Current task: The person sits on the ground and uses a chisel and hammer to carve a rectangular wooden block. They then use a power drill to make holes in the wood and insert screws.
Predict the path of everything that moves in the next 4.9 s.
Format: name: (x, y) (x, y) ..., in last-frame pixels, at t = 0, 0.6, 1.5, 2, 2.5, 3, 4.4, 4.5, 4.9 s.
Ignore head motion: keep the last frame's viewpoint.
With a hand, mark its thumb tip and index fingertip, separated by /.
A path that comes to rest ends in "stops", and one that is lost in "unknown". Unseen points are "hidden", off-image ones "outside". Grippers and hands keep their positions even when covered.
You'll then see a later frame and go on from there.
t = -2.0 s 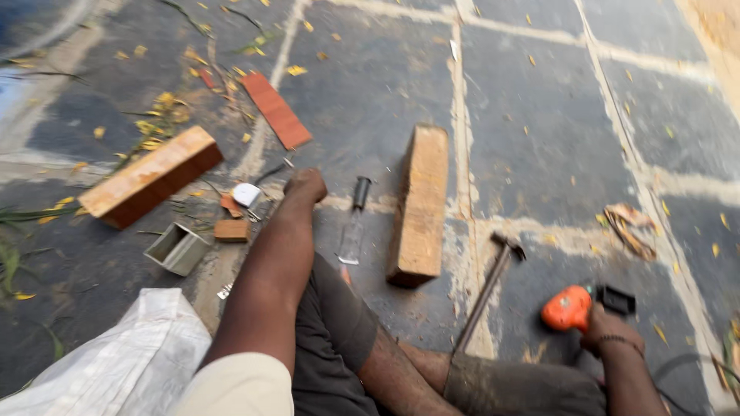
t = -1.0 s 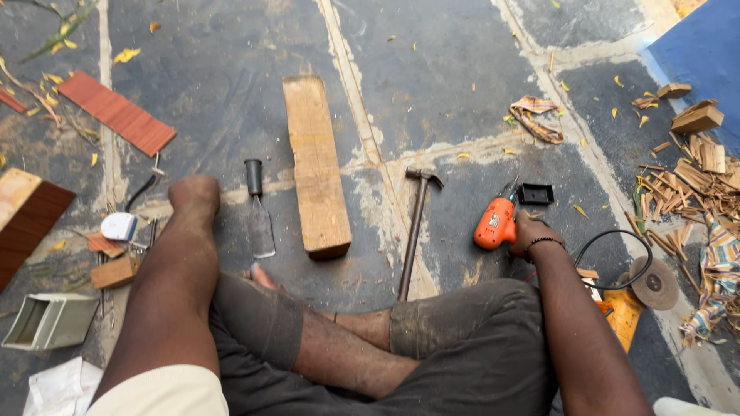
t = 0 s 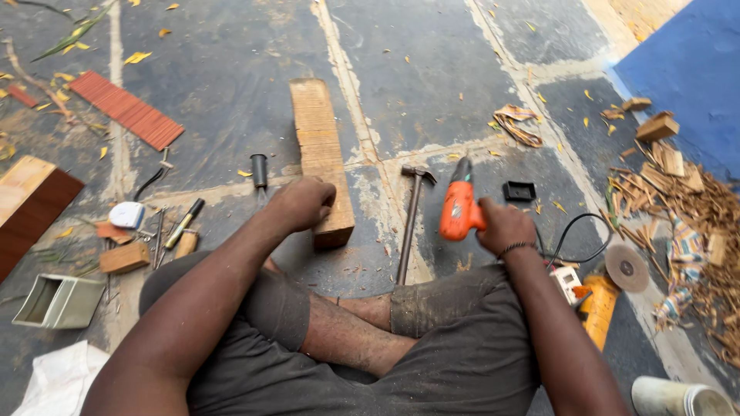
orange power drill: (458, 209) (435, 236) (427, 232) (425, 247) (401, 284) (401, 279) (460, 165) (421, 159) (371, 141)
left hand: (322, 209)/(324, 205) (195, 169)/(187, 168) (166, 227)/(169, 229) (220, 178)/(220, 167) (369, 178)/(371, 181) (357, 177)/(360, 182) (354, 196)/(352, 193) (351, 199)/(352, 193) (348, 195)/(354, 179)
right hand: (481, 228)/(483, 205) (463, 240)/(456, 223) (453, 235)/(442, 212) (454, 253)/(444, 227) (433, 280)/(418, 250) (432, 278)/(418, 244) (461, 204)/(458, 183) (434, 197)/(438, 180) (383, 173)/(397, 157)

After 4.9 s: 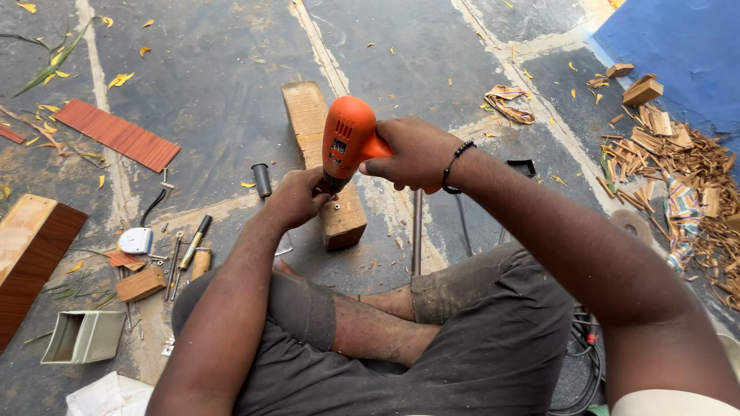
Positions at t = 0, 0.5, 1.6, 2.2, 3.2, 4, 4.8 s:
orange power drill: (347, 139) (333, 147) (339, 155) (342, 155) (343, 156) (347, 172) (348, 170)
left hand: (327, 197)/(332, 180) (329, 201)/(332, 191) (335, 207)/(338, 196) (336, 208)/(338, 197) (325, 189)/(335, 180) (351, 144)/(352, 152) (349, 143)/(351, 152)
right hand: (363, 169)/(375, 153) (351, 178)/(368, 160) (358, 185)/(374, 167) (360, 187)/(374, 164) (362, 187)/(376, 164) (357, 210)/(360, 188) (352, 205)/(353, 194)

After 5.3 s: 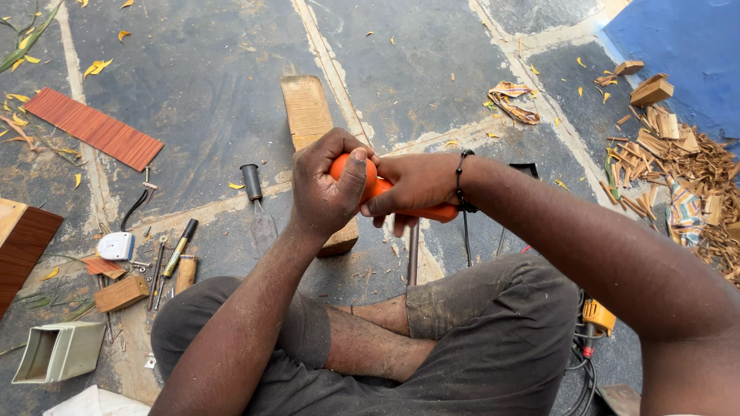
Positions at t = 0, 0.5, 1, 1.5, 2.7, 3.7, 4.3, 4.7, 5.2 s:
orange power drill: (358, 178) (357, 179) (351, 180) (351, 180) (429, 162) (477, 190) (465, 205) (463, 220) (469, 216)
long rectangular wooden block: (314, 150) (314, 150) (314, 150) (314, 150) (314, 150) (314, 150) (338, 163) (342, 167) (325, 156)
left hand: (362, 149)/(363, 159) (360, 152)/(361, 162) (354, 157)/(354, 165) (352, 158)/(350, 167) (318, 220)/(320, 213) (321, 217)/(311, 210) (361, 245)/(334, 183) (355, 235)/(329, 183) (310, 175)/(299, 171)
right hand: (365, 212)/(363, 202) (363, 214)/(365, 206) (370, 212)/(369, 205) (371, 213)/(375, 199) (441, 183)/(444, 157) (483, 206)/(492, 199) (484, 213)/(487, 198) (463, 214)/(471, 186) (384, 217)/(401, 174)

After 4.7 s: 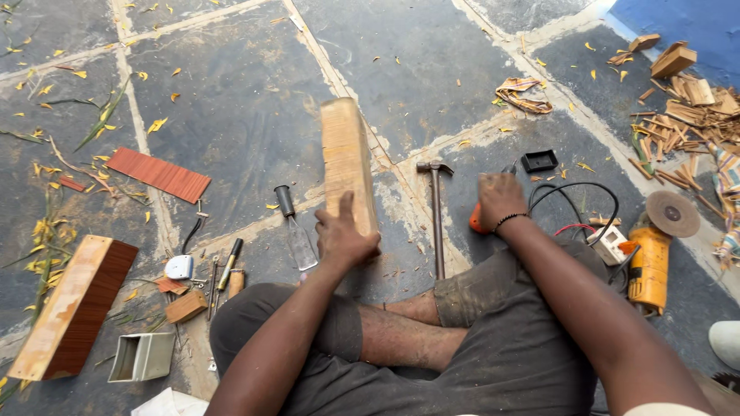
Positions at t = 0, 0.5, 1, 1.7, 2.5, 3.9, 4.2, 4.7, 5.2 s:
orange power drill: (480, 215) (476, 207) (476, 207) (476, 207) (476, 207) (476, 207) (476, 207) (481, 195) (445, 193)
long rectangular wooden block: (348, 173) (331, 165) (321, 162) (334, 167) (358, 171) (359, 180) (357, 177) (367, 182) (360, 179)
small metal screw: hidden hidden (314, 182) (346, 207) (378, 230) (378, 236) (378, 236) (378, 236) hidden
left hand: (373, 238)/(345, 193) (324, 185)/(316, 184) (309, 189)/(311, 177) (318, 203)/(317, 190) (357, 227)/(332, 189) (356, 226)/(338, 190) (356, 218)/(342, 180) (362, 213)/(347, 174) (405, 221)/(387, 166)
right hand: (479, 209)/(484, 181) (397, 217)/(409, 176) (382, 193)/(398, 160) (377, 214)/(408, 161) (379, 253)/(384, 206) (425, 208)/(427, 200) (504, 224)/(512, 200) (491, 213)/(502, 192) (473, 212)/(470, 180)

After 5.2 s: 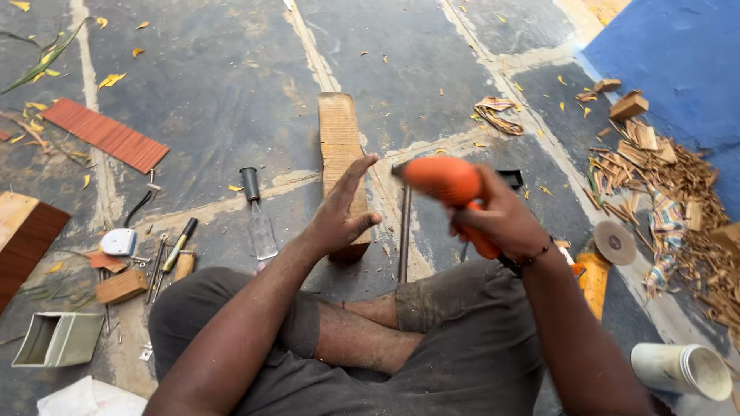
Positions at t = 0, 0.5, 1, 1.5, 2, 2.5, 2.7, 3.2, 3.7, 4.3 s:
orange power drill: (443, 183) (346, 199) (358, 192) (367, 191) (364, 193) (362, 172) (362, 164) (348, 168) (351, 179) (342, 179)
left hand: (382, 217)/(369, 159) (367, 221)/(367, 193) (369, 225)/(371, 187) (364, 227)/(371, 192) (367, 206)/(374, 168) (375, 176)/(383, 174) (377, 177)/(383, 175) (374, 178)/(382, 175) (372, 179)/(381, 176) (372, 173)/(390, 171)
right hand: (451, 213)/(449, 181) (382, 207)/(375, 190) (383, 206)/(381, 187) (385, 209)/(380, 189) (382, 214)/(376, 188) (374, 224)/(364, 215) (379, 227)/(370, 206) (373, 229)/(370, 200) stops

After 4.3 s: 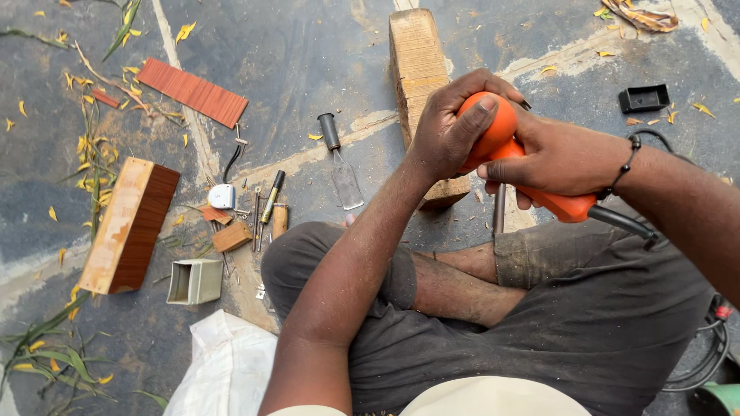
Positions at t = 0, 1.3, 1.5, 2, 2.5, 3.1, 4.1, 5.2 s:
orange power drill: (489, 131) (509, 124) (533, 115) (610, 105) (577, 115) (522, 162) (538, 136) (550, 125)
small metal screw: hidden hidden (445, 165) (437, 166) (435, 136) hidden (440, 156) (451, 148)
left hand: (490, 104)/(512, 99) (441, 165)/(448, 154) (446, 171)/(449, 162) (433, 165)/(435, 163) (438, 146)/(437, 144) (450, 145)/(442, 146) (436, 158)/(439, 153) (448, 144)/(453, 138)
right hand: (477, 171)/(476, 143) (506, 161)/(491, 145) (522, 151)/(508, 133) (618, 130)/(579, 124) (561, 147)/(589, 106) (530, 188)/(530, 146) (550, 165)/(536, 122) (477, 156)/(474, 139)

